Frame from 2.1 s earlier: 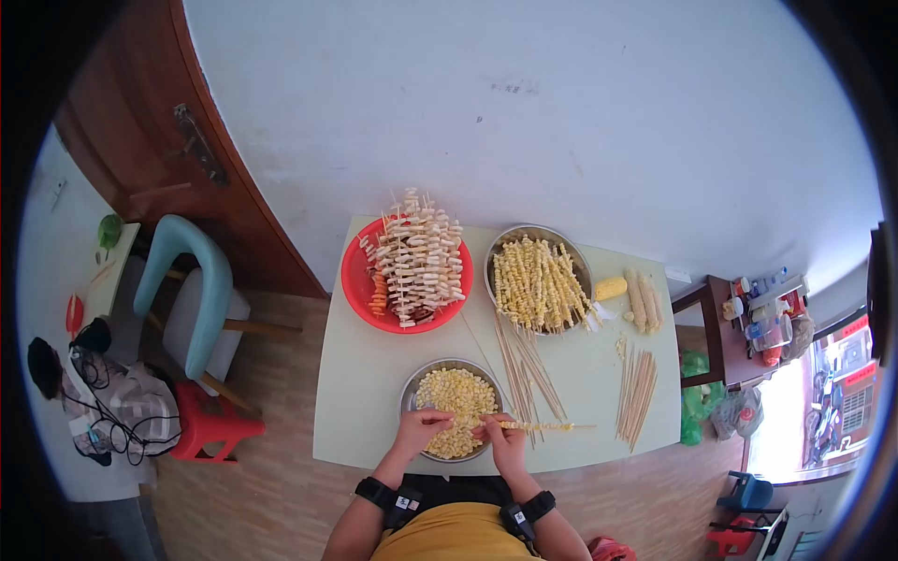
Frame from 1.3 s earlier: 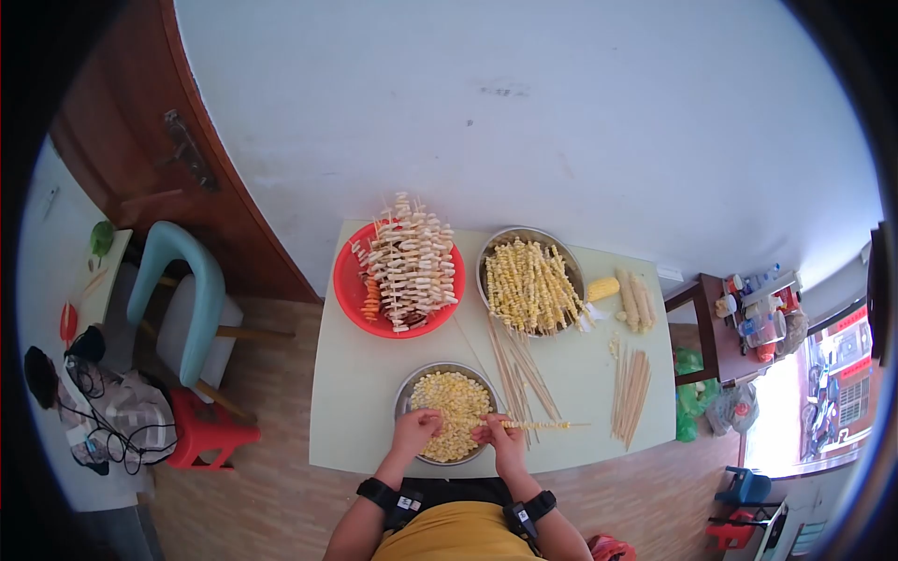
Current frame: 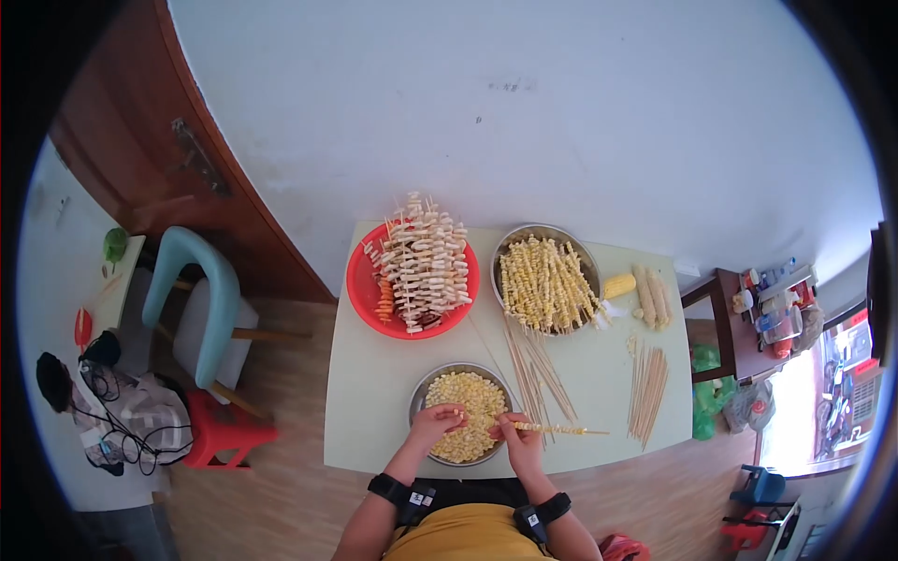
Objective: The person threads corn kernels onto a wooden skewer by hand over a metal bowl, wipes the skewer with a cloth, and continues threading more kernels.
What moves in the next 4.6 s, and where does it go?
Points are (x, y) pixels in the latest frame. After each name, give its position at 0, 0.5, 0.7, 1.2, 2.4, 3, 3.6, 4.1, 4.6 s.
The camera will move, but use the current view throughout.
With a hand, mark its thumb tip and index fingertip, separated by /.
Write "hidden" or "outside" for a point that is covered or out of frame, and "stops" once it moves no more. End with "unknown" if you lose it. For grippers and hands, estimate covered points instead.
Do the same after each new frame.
wooden skewer full of corn kernels: (535, 426) (534, 427) (533, 426) (523, 430) (519, 424) (515, 423) (506, 413) (600, 293) (589, 286)
left hand: (459, 419)/(463, 409) (464, 422)/(465, 414) (464, 425)/(467, 414) (460, 427)/(465, 413) (460, 418)/(461, 413) (464, 419)/(466, 414) (445, 402)/(448, 399) (435, 414)/(442, 404) (442, 408)/(444, 403)
right hand: (505, 421)/(501, 419) (501, 421)/(497, 420) (502, 422)/(496, 420) (490, 426)/(487, 423) (512, 417)/(497, 416) (510, 417)/(497, 417) (572, 412)/(554, 410) (637, 328)/(626, 324) (615, 320)/(614, 315)

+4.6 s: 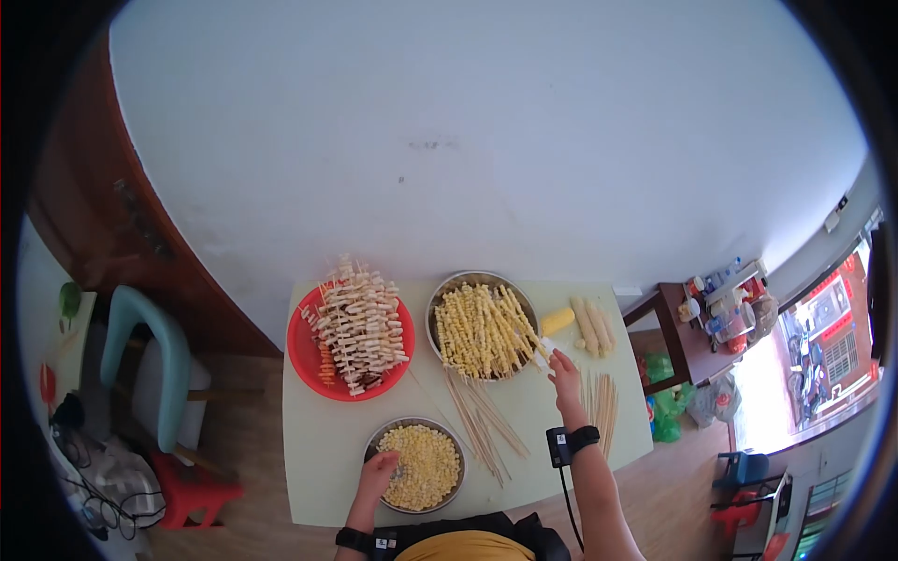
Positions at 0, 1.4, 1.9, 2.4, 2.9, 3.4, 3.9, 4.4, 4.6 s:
wooden skewer with a few corn kernels: hidden (450, 480) (446, 480) (444, 473) (441, 472) (434, 473) (430, 476) (432, 477) (438, 475)
left hand: (395, 461)/(397, 456) (427, 463)/(428, 469) (421, 496)/(414, 466) (405, 465)/(406, 448) (407, 469)/(405, 463) (399, 457)/(399, 446) (398, 463)/(402, 454) (396, 462)/(398, 447) (409, 464)/(407, 451)
right hand: (554, 358)/(553, 352) (470, 498)/(466, 491) (470, 490)/(464, 483) (473, 488)/(466, 483) (467, 482)/(460, 477) (460, 487)/(452, 483) (457, 488)/(449, 486) (458, 488)/(450, 488) (465, 487)/(457, 486)

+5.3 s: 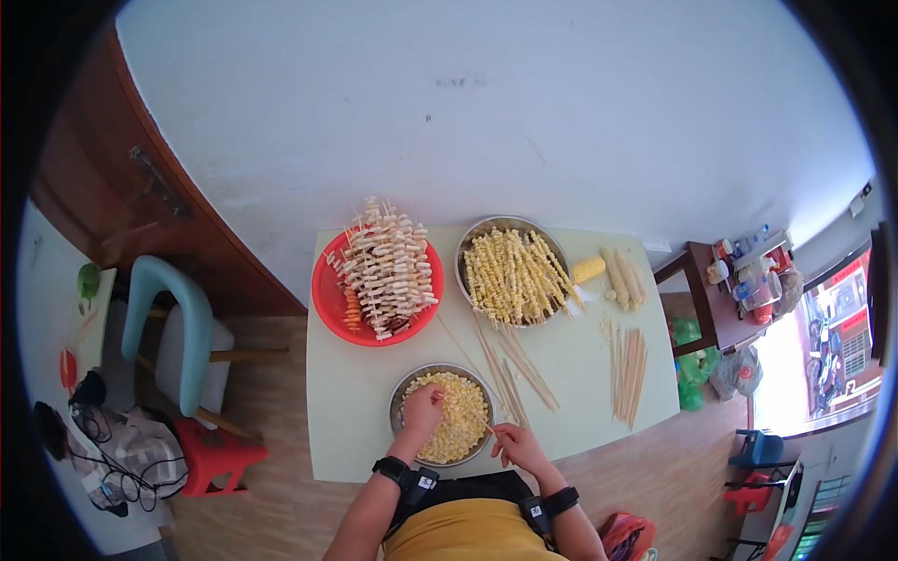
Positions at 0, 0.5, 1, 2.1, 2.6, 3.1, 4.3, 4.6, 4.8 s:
wooden skewer with a few corn kernels: (470, 419) (454, 422) (453, 423) (460, 423) (465, 425) (453, 427) (471, 418) (453, 423) (449, 423)
left hand: (442, 402)/(440, 393) (419, 406)/(423, 399) (425, 409)/(427, 401) (443, 416)/(445, 410) (460, 431)/(462, 424) (436, 418)/(427, 413) (431, 397)/(433, 395) (418, 404)/(421, 399) (418, 403)/(422, 398)
right hand: (500, 437)/(490, 435) (477, 438)/(468, 435) (475, 441)/(463, 433) (466, 431)/(466, 426) (475, 433)/(475, 433) (459, 436)/(460, 439) (491, 433)/(488, 436) (476, 437)/(471, 435) (473, 438)/(467, 434)

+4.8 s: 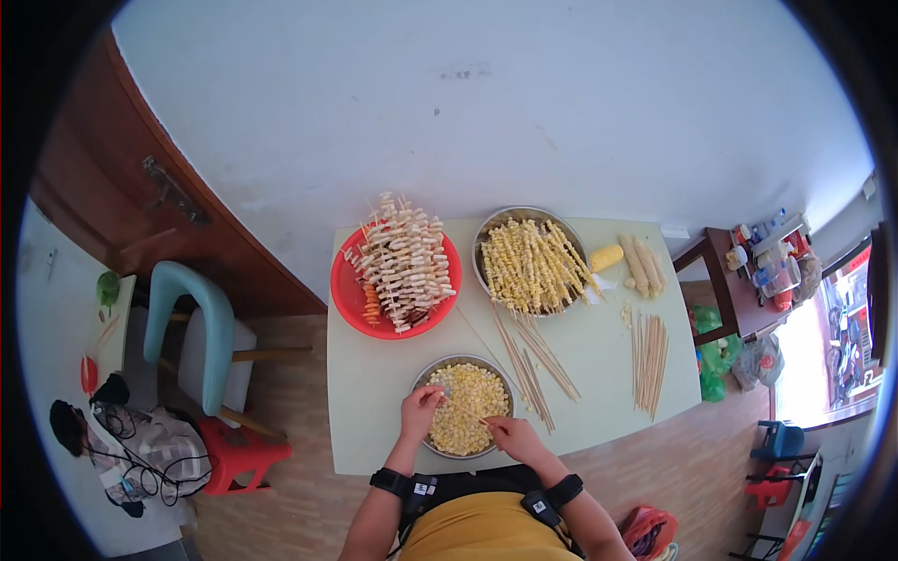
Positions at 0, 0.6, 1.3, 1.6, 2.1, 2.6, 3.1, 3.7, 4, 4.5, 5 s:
left hand: (438, 394)/(442, 389) (437, 396)/(439, 388) (445, 401)/(444, 394) (442, 395)/(441, 391) (465, 406)/(468, 401) (481, 432)/(492, 422) (436, 420)/(438, 411) (442, 422)/(443, 419) (446, 418)/(446, 411) (444, 416)/(443, 412) (459, 412)/(459, 406)
right hand: (492, 429)/(486, 424) (490, 428)/(484, 424) (484, 425)/(476, 424) (481, 424)/(480, 420) (486, 420)/(483, 421) (480, 419)/(479, 419) (505, 411)/(502, 405) (505, 438)/(498, 433) (499, 437)/(495, 429) (498, 437)/(495, 430) (492, 429)/(490, 423)

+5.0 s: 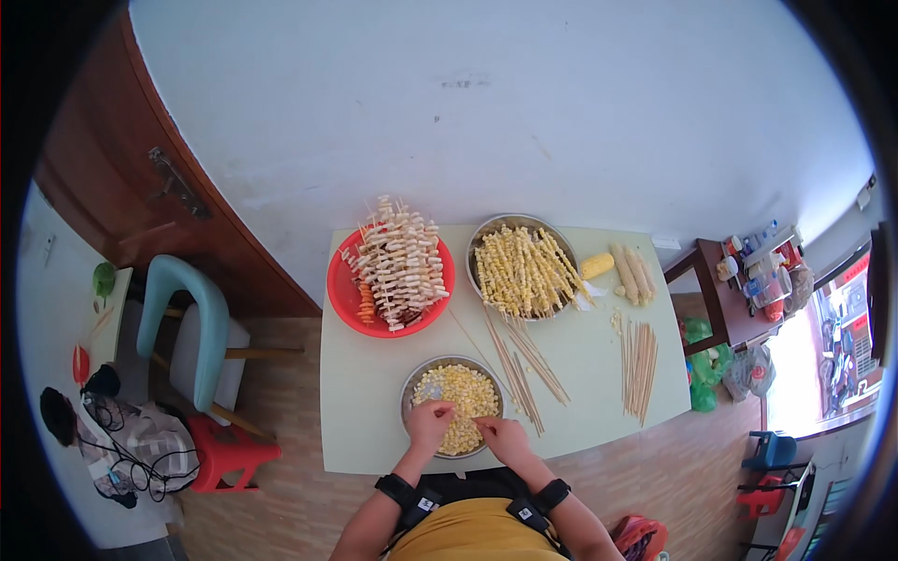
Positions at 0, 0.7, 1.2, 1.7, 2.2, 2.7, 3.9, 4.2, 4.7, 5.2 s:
wooden skewer with a few corn kernels: (471, 419) (466, 415) (462, 415) (480, 401) (477, 405) (465, 408) (460, 406) (459, 404) (442, 396) (457, 399)
left hand: (449, 411)/(450, 405) (435, 398)/(436, 392) (450, 408)/(449, 404) (442, 393)/(440, 384) (447, 391)/(447, 384) (435, 398)/(433, 386) (431, 395)/(433, 387) (453, 405)/(456, 398) (440, 402)/(444, 395) (414, 399)/(419, 389)
right hand: (482, 429)/(480, 422) (480, 427)/(480, 431) (465, 431)/(462, 422) (500, 421)/(496, 417) (499, 423)/(491, 419) (487, 424)/(475, 411) (479, 424)/(469, 413) (469, 414)/(469, 404) (474, 412)/(473, 412) (485, 410)/(483, 404)

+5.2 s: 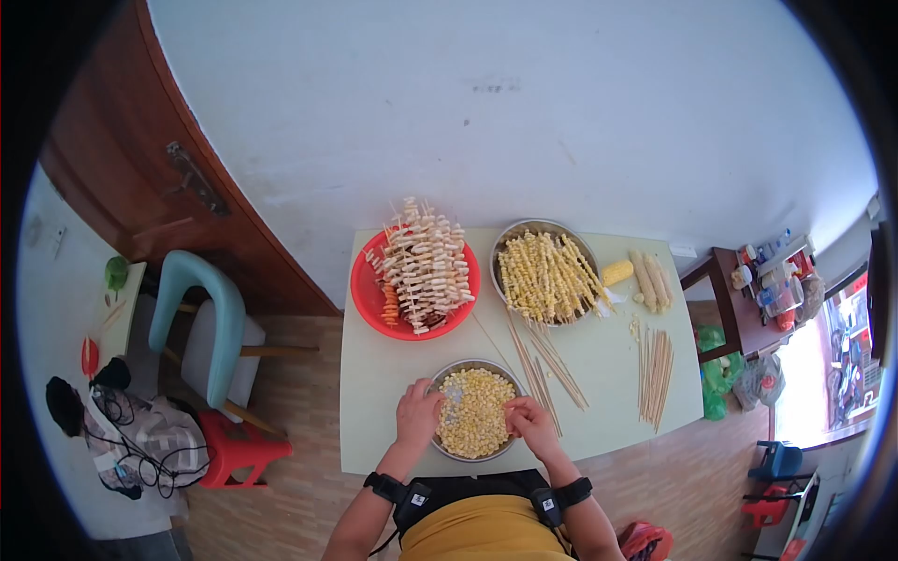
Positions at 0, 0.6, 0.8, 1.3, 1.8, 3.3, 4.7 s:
wooden skewer with a few corn kernels: (481, 403) (505, 419) (509, 417) (514, 415) (544, 422) (511, 431) (517, 406)
left hand: (439, 402)/(444, 392) (462, 424)/(464, 420) (464, 424)/(466, 420) (456, 420)/(460, 416) (472, 413)/(476, 404) (459, 406)/(461, 401) (452, 399)/(453, 392)
right hand: (509, 414)/(507, 408) (507, 417)/(507, 419) (511, 417)/(512, 419) (519, 415)/(520, 417) (514, 412)/(508, 411) (493, 420)/(490, 417) (554, 398)/(537, 393)

